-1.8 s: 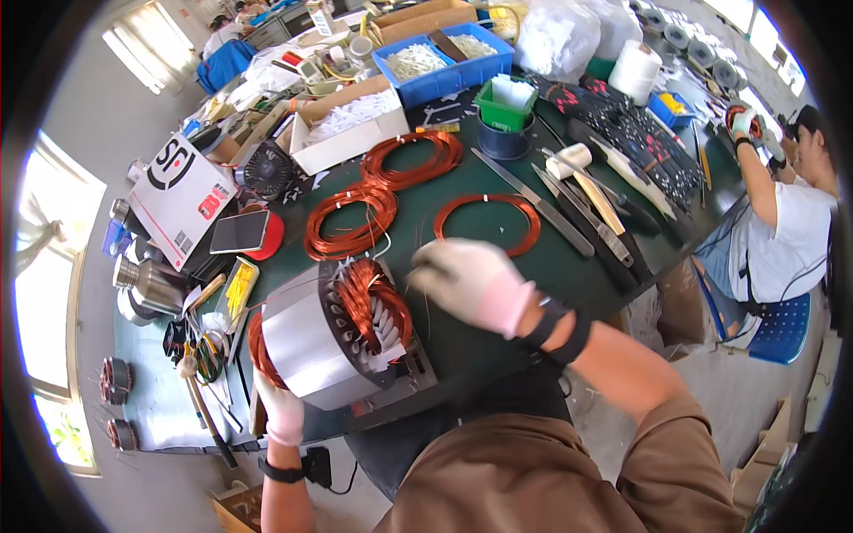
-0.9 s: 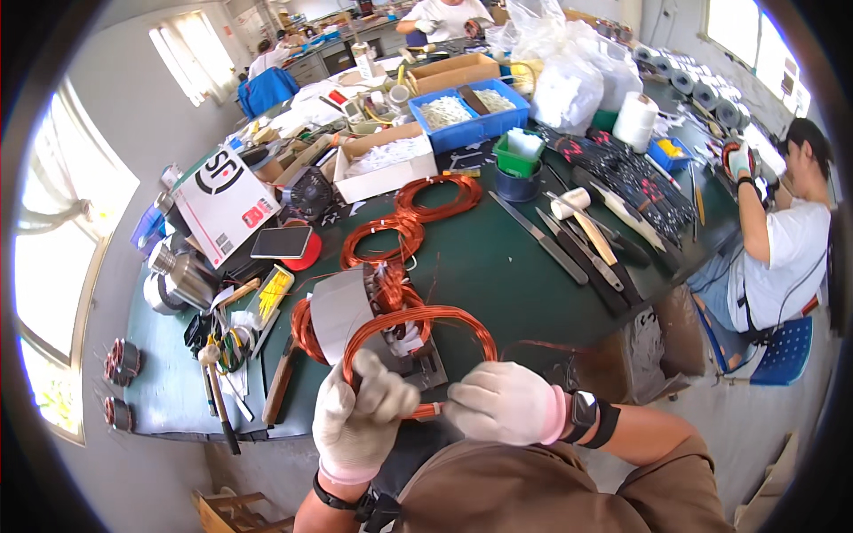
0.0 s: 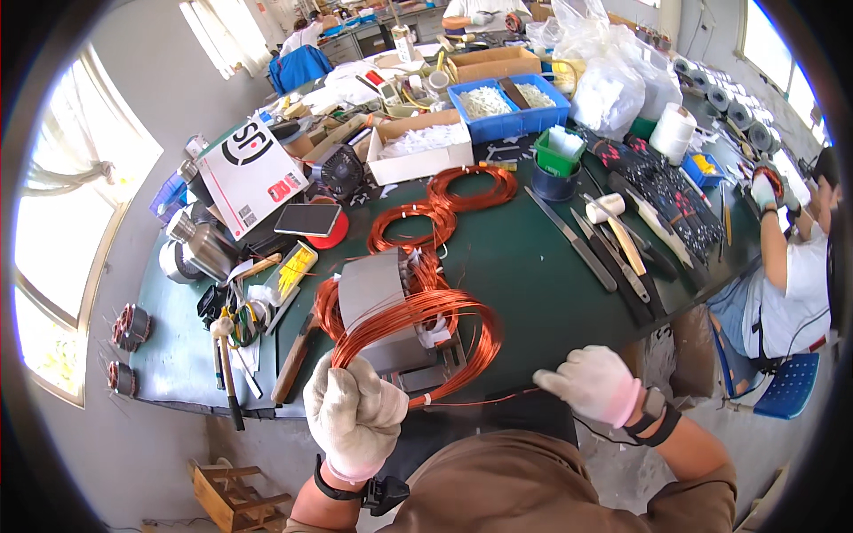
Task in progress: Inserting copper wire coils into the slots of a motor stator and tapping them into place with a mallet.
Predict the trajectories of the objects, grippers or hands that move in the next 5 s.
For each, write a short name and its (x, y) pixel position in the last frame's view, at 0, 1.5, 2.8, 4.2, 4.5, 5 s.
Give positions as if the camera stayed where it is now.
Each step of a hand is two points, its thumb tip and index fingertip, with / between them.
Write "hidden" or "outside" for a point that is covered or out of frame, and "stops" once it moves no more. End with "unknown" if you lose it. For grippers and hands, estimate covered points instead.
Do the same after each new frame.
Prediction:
copper wire coil: (417, 346) (435, 375) (492, 365) (477, 409) (483, 380) (474, 374)
left hand: (326, 371)/(365, 388) (386, 382)/(417, 416) (452, 393)/(465, 406) (475, 392)/(490, 386) (468, 368)/(458, 358) (453, 372)/(439, 350)
right hand: (560, 387)/(550, 379) (466, 386)/(427, 373) (521, 387)/(526, 385) (493, 379)/(465, 362) (494, 355)/(468, 343) (484, 409)/(471, 395)

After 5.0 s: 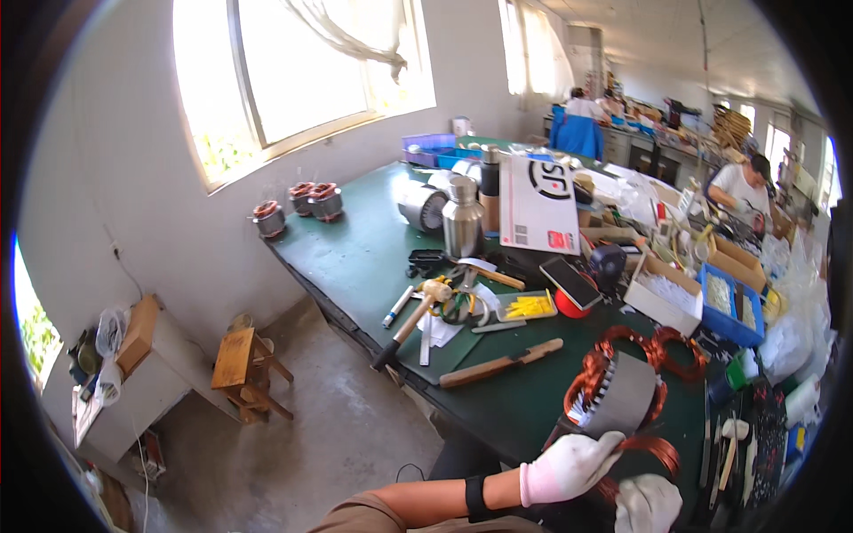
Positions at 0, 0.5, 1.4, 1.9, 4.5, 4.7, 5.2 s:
copper wire coil: (640, 464) (618, 458) (642, 437) (625, 428) (618, 375) (621, 373) (624, 366)
left hand: (610, 458)/(616, 439) (588, 443)/(593, 435) (538, 394)/(526, 396) (522, 425)/(521, 385) (579, 388)/(594, 379) (577, 393)/(589, 385) (586, 387)/(589, 379)
right hand: (619, 491)/(624, 477) (570, 496)/(573, 487) (627, 457)/(654, 419) (602, 430)/(639, 400) (668, 437)/(671, 404) (682, 437)/(684, 405) (678, 455)/(677, 426)

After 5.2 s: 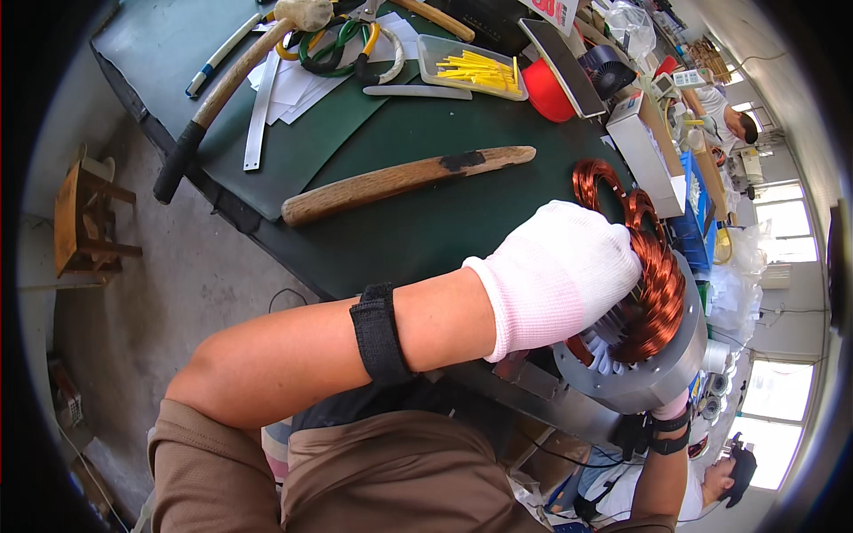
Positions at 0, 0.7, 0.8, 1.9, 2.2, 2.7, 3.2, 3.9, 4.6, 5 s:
copper wire coil: (624, 253) hidden hidden (618, 249) (624, 251) (619, 250) (604, 261) (604, 261) (604, 266) (605, 269)
steel motor stator with windings: (640, 326) (623, 319) (633, 329) (638, 324) stops
black-handled knife: (653, 382) (653, 382) (653, 382) (668, 407) hidden hidden hidden hidden hidden hidden
left hand: (590, 285)/(594, 270) (553, 278)/(572, 264) (573, 209)/(582, 222) (577, 273)/(584, 272) (575, 285)/(591, 279) (575, 288)/(592, 285) (588, 275)/(584, 254) (586, 280)/(591, 254) (584, 283)/(590, 253) (582, 287)/(588, 257)
right hand: (630, 388)/(643, 357) (607, 353)/(621, 329) (585, 394)/(598, 369) (664, 425)/(678, 403) (658, 394)/(664, 368) (657, 407)/(658, 391) (653, 412)/(654, 391) (650, 408)/(654, 391) (618, 396)/(634, 358) (621, 372)/(632, 326)

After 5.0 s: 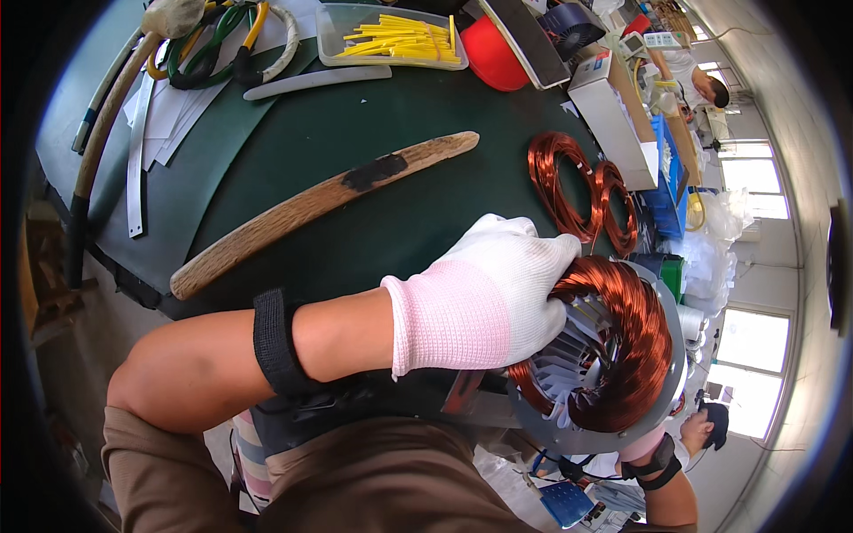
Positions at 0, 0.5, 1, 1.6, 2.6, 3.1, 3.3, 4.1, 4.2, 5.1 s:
copper wire coil: (570, 280) (574, 286) (583, 302) (546, 306) (592, 311) hidden hidden hidden hidden hidden
steel motor stator with windings: (602, 356) (602, 356) (602, 356) (572, 346) (621, 367) (616, 369) (610, 361) (621, 368) stops
black-handled knife: hidden hidden (562, 348) (600, 347) stops
white insulation strip: hidden hidden hidden hidden hidden hidden hidden hidden (683, 277) (574, 484)
left hand: (542, 305)/(549, 264) (540, 311)/(563, 270) (477, 270)/(530, 231) (477, 282)/(477, 223) (495, 255)/(510, 218) (464, 398)/(503, 378) (445, 381)/(478, 366) (368, 287)/(381, 251) (371, 287)/(383, 252) (532, 489)/(540, 479)
right hand: (589, 377)/(602, 327) (614, 368)/(610, 323) (619, 395)/(627, 394) (557, 329)/(576, 309) (603, 335)/(611, 316) (543, 390)/(553, 384) (531, 395)/(545, 387) (675, 275)/(674, 277) (685, 281)/(681, 280) (600, 484)/(608, 478)

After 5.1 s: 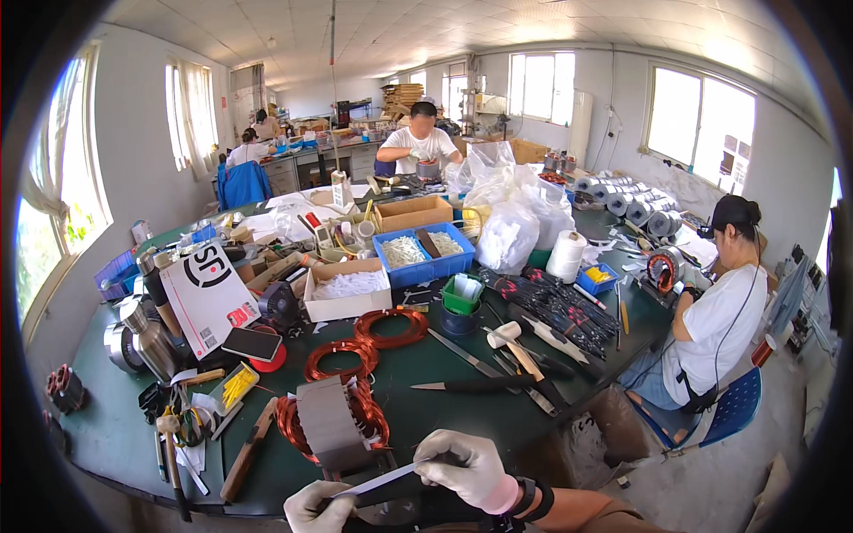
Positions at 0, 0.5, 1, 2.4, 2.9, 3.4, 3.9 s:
white insulation strip: (378, 481) hidden hidden (369, 446) hidden hidden hidden
left hand: (347, 495)/(351, 489) (368, 497)/(371, 499) (349, 502)/(342, 485) (314, 470)/(309, 457) (309, 471)/(308, 459) (303, 465)/(305, 459) (294, 465)/(296, 455)
right hand: (418, 470)/(415, 462) (383, 511)/(375, 489) (369, 512)/(373, 496) (384, 450)/(376, 443) (375, 453)/(367, 449) stops

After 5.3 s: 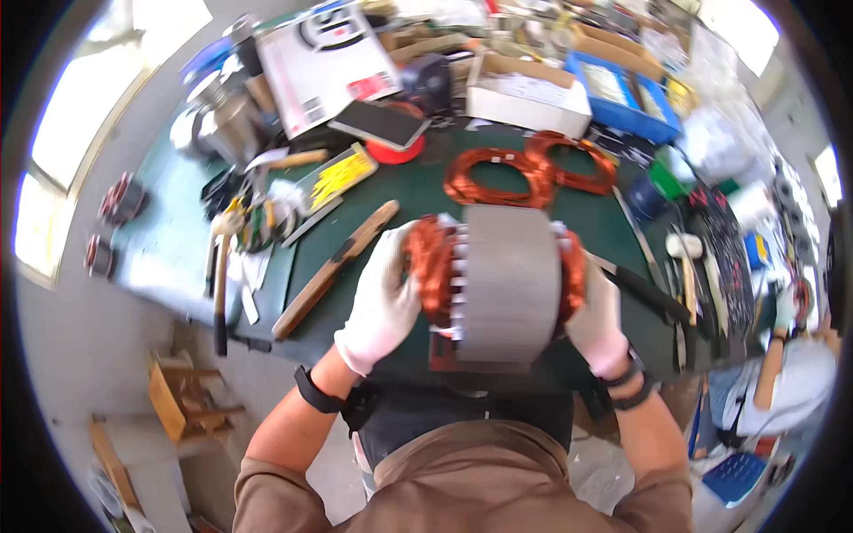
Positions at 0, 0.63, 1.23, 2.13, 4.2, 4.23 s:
steel motor stator with windings: (504, 282) (431, 277) (413, 294) (437, 287) stops
worn flat steel blade: (674, 325) (674, 325) (674, 325) (589, 314) hidden hidden
metal scissors: (692, 284) (692, 284) (692, 284) (692, 284) (608, 271) (606, 269)
left hand: (420, 269)/(421, 230) (417, 284)/(419, 245) (365, 279)/(356, 245) (434, 305)/(445, 235) (328, 315)/(330, 294) (328, 314)/(330, 294)
right hand: (569, 277)/(562, 242) (506, 267)/(519, 260) (625, 329)/(638, 307) (641, 360)/(627, 334) (641, 295)/(636, 283) (639, 297)/(636, 287)

